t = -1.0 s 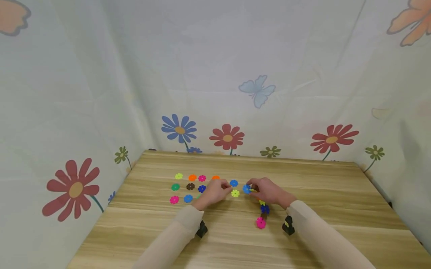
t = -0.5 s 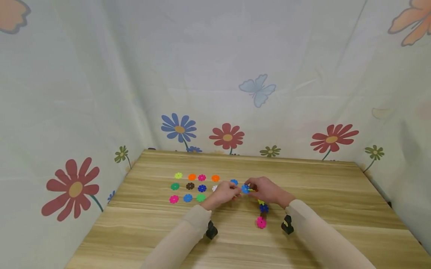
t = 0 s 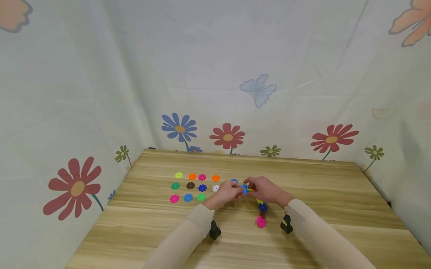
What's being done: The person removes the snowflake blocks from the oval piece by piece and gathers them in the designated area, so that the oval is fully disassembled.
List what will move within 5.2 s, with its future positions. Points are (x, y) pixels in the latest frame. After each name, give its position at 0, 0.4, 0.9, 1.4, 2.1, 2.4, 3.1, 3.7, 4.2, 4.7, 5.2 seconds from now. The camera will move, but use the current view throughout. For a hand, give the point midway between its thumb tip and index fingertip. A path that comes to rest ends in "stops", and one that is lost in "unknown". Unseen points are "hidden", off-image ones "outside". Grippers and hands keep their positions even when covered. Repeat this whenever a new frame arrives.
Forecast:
light blue snowflake block: (244, 189) (242, 188) (241, 190) (241, 191) (239, 189) (232, 185) (217, 188) (214, 196) (216, 201) stops
left hand: (239, 189) (237, 188) (236, 189) (238, 189) (234, 186) (229, 184) (216, 185) (211, 195) (214, 200) stops

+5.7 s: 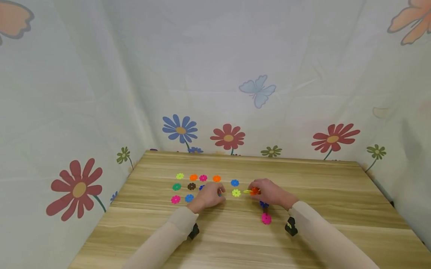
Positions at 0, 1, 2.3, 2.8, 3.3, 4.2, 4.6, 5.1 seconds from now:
yellow snowflake block: (247, 191) (245, 193) (243, 191) (240, 190) (228, 189) (228, 197) (233, 202) (234, 203)
left hand: (221, 195) (239, 193) (240, 193) (237, 191) (225, 188) (225, 195) (231, 201) (231, 202)

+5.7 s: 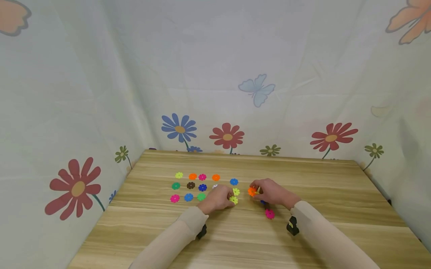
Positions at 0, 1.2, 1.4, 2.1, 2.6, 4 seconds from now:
chain of interlocked snowflake blocks: (266, 205) (263, 205) (263, 204) (260, 197) stops
orange snowflake block: (253, 191) (247, 192) (246, 192) (243, 192) (242, 191) (229, 192)
dark blue snowflake block: (263, 202) hidden hidden (257, 192) (256, 193) (260, 191)
left hand: (230, 199) (241, 192) (240, 192) (239, 192) (240, 191) (227, 190)

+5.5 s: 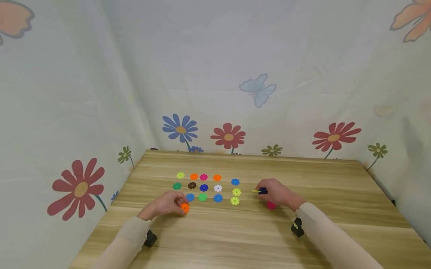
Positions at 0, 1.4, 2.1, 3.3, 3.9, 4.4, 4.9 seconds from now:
chain of interlocked snowflake blocks: (266, 196) (265, 194) (262, 196) (258, 195) (258, 192) stops
yellow snowflake block: (256, 191) (254, 189) (251, 191) (247, 193) stops
dark blue snowflake block: (263, 191) (261, 189) (258, 191) (255, 191) (253, 190) stops
left hand: (183, 207) (183, 200) (224, 192) (241, 193) (239, 190) (237, 192) (242, 192)

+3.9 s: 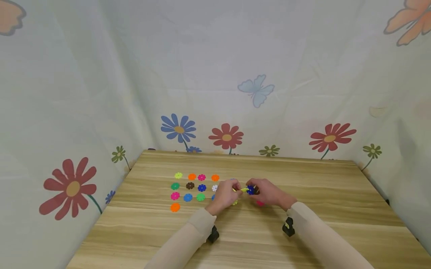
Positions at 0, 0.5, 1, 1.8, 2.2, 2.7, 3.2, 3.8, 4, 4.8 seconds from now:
yellow snowflake block: (244, 190) (242, 191) (243, 191) (242, 191) (243, 191) (236, 191) (220, 192) (201, 188) (195, 192) (192, 209)
left hand: (237, 190) (235, 192) (240, 191) (240, 190) (240, 190) (234, 190) (218, 191) (200, 187) (194, 192) (190, 208)

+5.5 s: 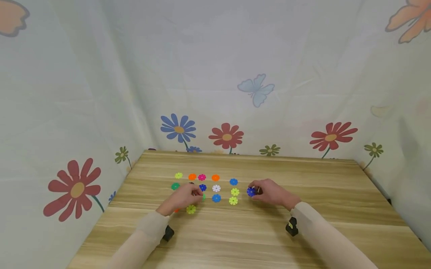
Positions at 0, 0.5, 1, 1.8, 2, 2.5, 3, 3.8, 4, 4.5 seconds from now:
dark blue snowflake block: (251, 191) (249, 191) (250, 190) (245, 187) (244, 189) (245, 192) (244, 192) (240, 192) (238, 192) (223, 189)
left hand: (199, 196) (223, 191) (238, 189) (238, 188) (238, 190) (239, 191) (240, 190) (236, 190) (234, 190) (221, 186)

